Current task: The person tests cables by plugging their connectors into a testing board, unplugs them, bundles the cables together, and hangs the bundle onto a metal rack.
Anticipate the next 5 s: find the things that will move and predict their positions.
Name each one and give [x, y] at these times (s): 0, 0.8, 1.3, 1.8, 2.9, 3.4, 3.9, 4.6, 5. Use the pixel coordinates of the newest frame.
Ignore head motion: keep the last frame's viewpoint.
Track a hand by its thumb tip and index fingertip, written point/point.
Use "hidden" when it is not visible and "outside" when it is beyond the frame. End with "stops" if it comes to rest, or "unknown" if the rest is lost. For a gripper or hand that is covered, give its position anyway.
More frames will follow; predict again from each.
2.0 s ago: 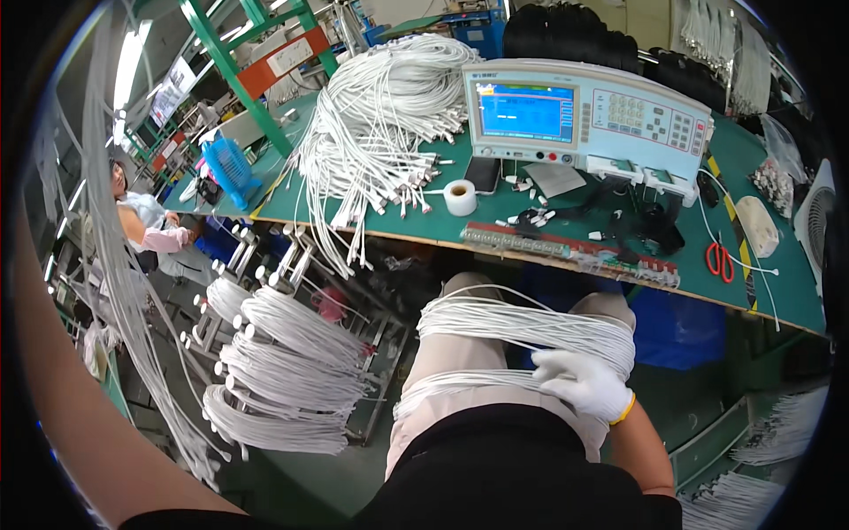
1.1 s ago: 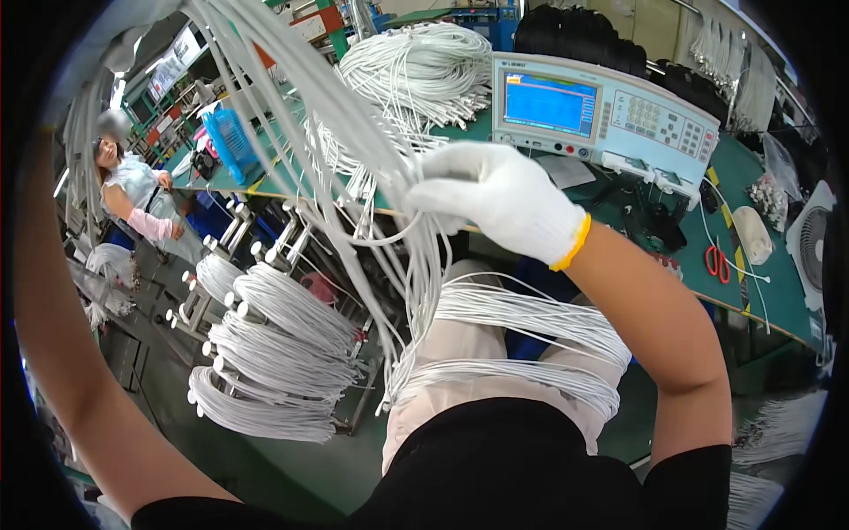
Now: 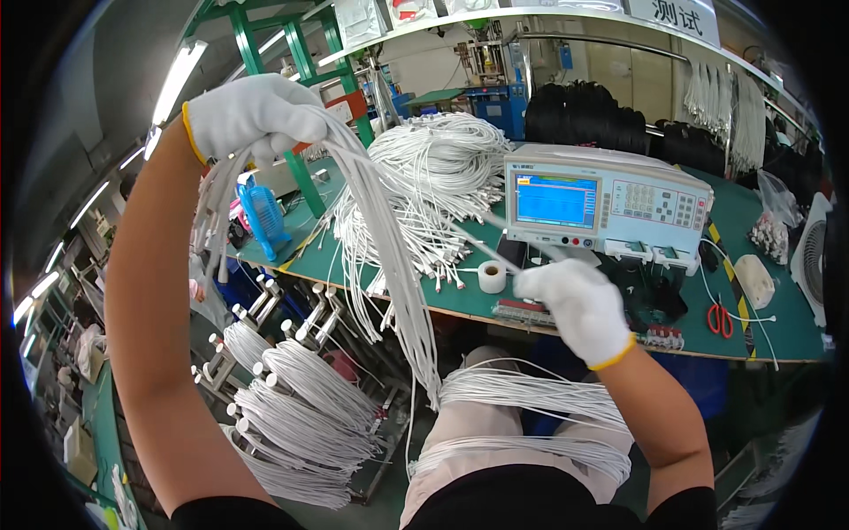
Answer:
bundle of white cables: [365, 185] [395, 208] [362, 216] [363, 231] [461, 292] [492, 183] [315, 227] [326, 380] [317, 397]
single white cable: [497, 258] [580, 293] [583, 304] [625, 287] [512, 299] hidden hidden hidden hidden
left hand: [324, 132]/[316, 143] [368, 168]/[362, 172] [335, 180]/[335, 184] [331, 193]/[337, 187] [465, 245]/[466, 233] [628, 244]/[637, 224] [157, 177]/[154, 150] [268, 360]/[267, 360] [267, 332]/[285, 325]
right hand: [535, 290]/[527, 299] [735, 315]/[706, 347] [724, 339]/[704, 363] [791, 324]/[781, 326] [521, 214]/[507, 214] [415, 275]/[413, 234] [421, 348]/[418, 345] [397, 390]/[395, 386] [375, 412]/[373, 403]

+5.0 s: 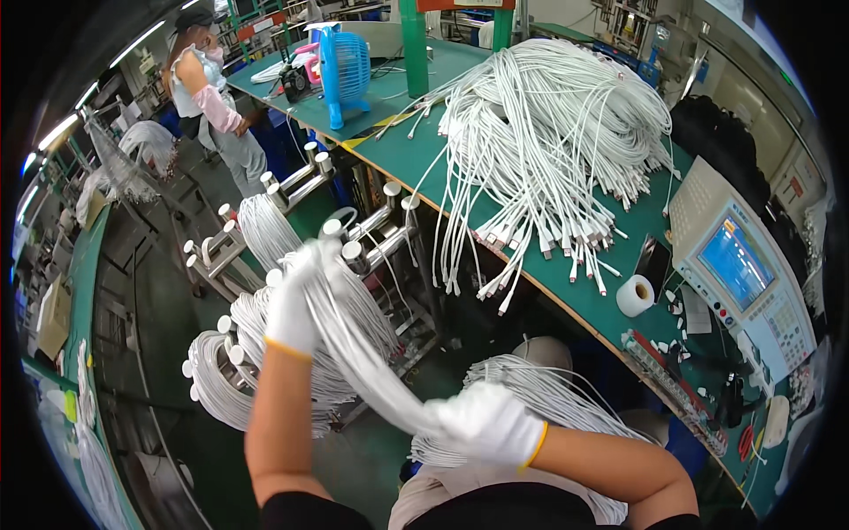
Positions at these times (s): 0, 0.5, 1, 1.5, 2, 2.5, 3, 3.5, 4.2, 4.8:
bundle of white cables: [348, 347] [350, 291] [364, 313] [356, 303] stops
single white cable: hidden hidden hidden [525, 409] [577, 369] [733, 464] [618, 495] [555, 429] [540, 410] [528, 394]
left hand: [305, 253]/[337, 247] [260, 155]/[276, 161] [375, 291]/[388, 291] [343, 291]/[336, 297] [542, 465]/[543, 460] [472, 334]/[488, 332] [618, 449]/[622, 463] [300, 227]/[338, 217] [239, 190]/[254, 181] [261, 238]/[269, 241]
right hand: [440, 422]/[440, 408] [465, 396]/[464, 382] [464, 404]/[458, 377] [551, 439]/[551, 412] [648, 432]/[612, 443] unknown

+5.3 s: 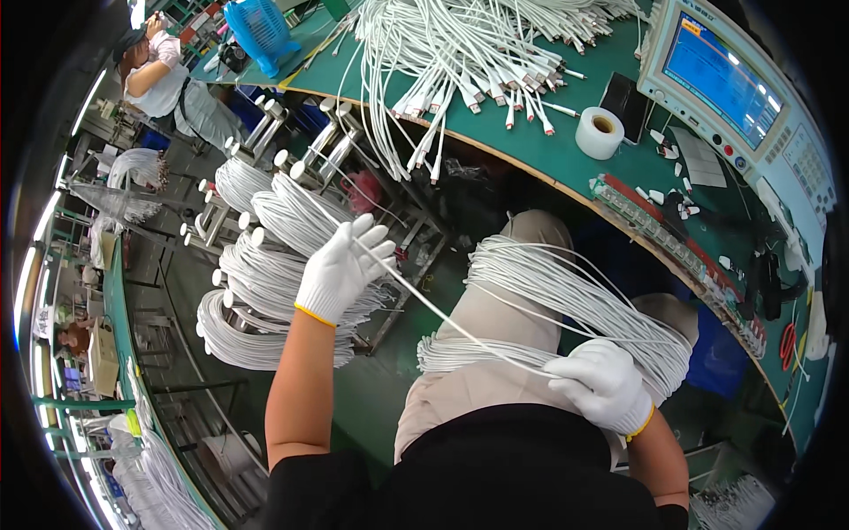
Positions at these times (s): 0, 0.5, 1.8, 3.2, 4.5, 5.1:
left hand: [337, 221]/[369, 224] [321, 227]/[324, 230] [526, 303]/[537, 290] [592, 322]/[595, 336] [547, 274]/[562, 272] [541, 249]/[559, 247]
right hand: [557, 386]/[555, 369] [620, 367]/[617, 346] [612, 339]/[617, 318] [627, 344]/[628, 336] [650, 373]/[655, 368] [671, 398]/[673, 381]

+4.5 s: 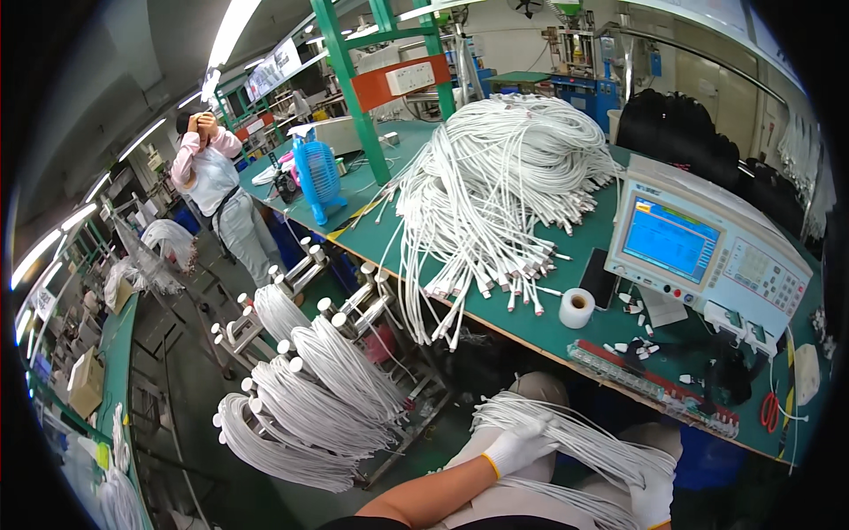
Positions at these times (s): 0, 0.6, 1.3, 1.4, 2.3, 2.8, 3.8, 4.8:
thick bundle of white cables: [577, 437] [576, 437] [586, 442] [587, 444] [578, 432] [577, 431] [566, 440] [553, 433]
left hand: [538, 418]/[551, 416] [531, 398]/[547, 395] [540, 400]/[552, 394] [537, 399]/[548, 394] [568, 413]/[583, 411] [558, 415]/[571, 418] [493, 424]/[501, 432] [492, 416]/[501, 424]
right hand: [634, 483]/[639, 479] [652, 493]/[652, 480] [724, 488]/[731, 471] [712, 493]/[718, 476] [601, 458]/[592, 446] [618, 430]/[602, 426] [617, 456]/[597, 451] [614, 449]/[596, 449]

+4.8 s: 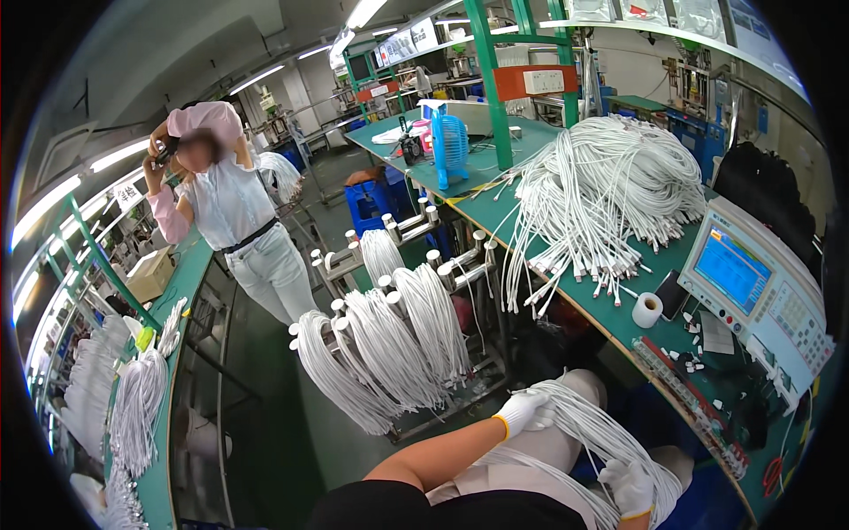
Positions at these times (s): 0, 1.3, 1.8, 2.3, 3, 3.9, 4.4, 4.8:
thick bundle of white cables: [593, 427] [597, 431] [596, 439] [552, 415] [502, 396] [464, 404] stops
left hand: [548, 394]/[552, 404] [564, 426]/[574, 401] [554, 427]/[572, 397] [523, 413]/[530, 386] [437, 392]/[436, 391] [110, 306]/[118, 273] [88, 303]/[96, 274] [89, 296]/[99, 269]
right hand: [639, 460]/[622, 456] [646, 448]/[618, 461] [615, 481]/[648, 453] [577, 442]/[585, 402] [573, 409]/[581, 383] [502, 324]/[489, 281] [265, 326]/[204, 279] [181, 275]/[145, 246]

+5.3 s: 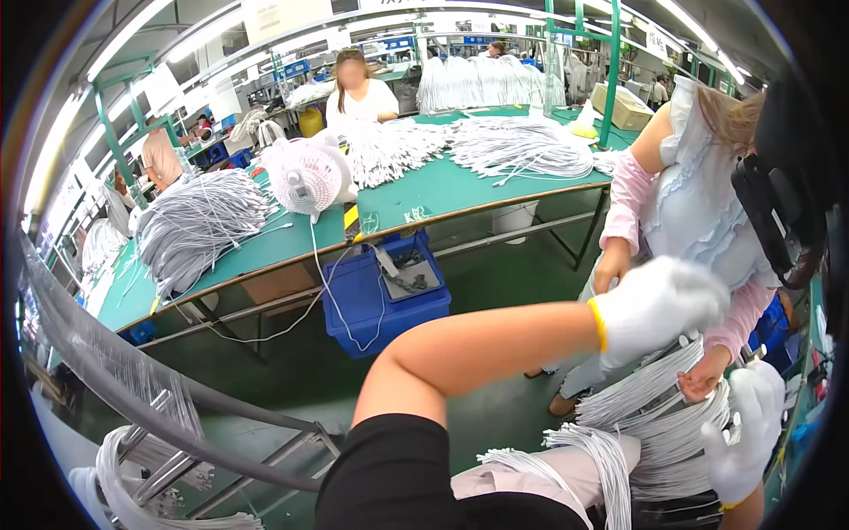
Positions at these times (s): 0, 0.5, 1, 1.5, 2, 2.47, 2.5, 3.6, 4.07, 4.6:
white glove with yellow cuff: hidden [628, 470] [613, 514] [769, 435] [740, 440] [760, 425] [760, 425] [760, 425] [760, 425] hidden
left hand: [710, 324]/[719, 312] [648, 527]/[667, 524] [601, 523]/[637, 517] [593, 441]/[609, 424] [597, 410]/[610, 401] [700, 198]/[699, 186] [705, 188]/[705, 178] [781, 211]/[771, 176] [786, 247]/[778, 216] [791, 240]/[787, 215]
right hand: [726, 417]/[748, 376] [675, 517]/[684, 503] outside [744, 464]/[745, 466] [722, 478]/[729, 481] unknown

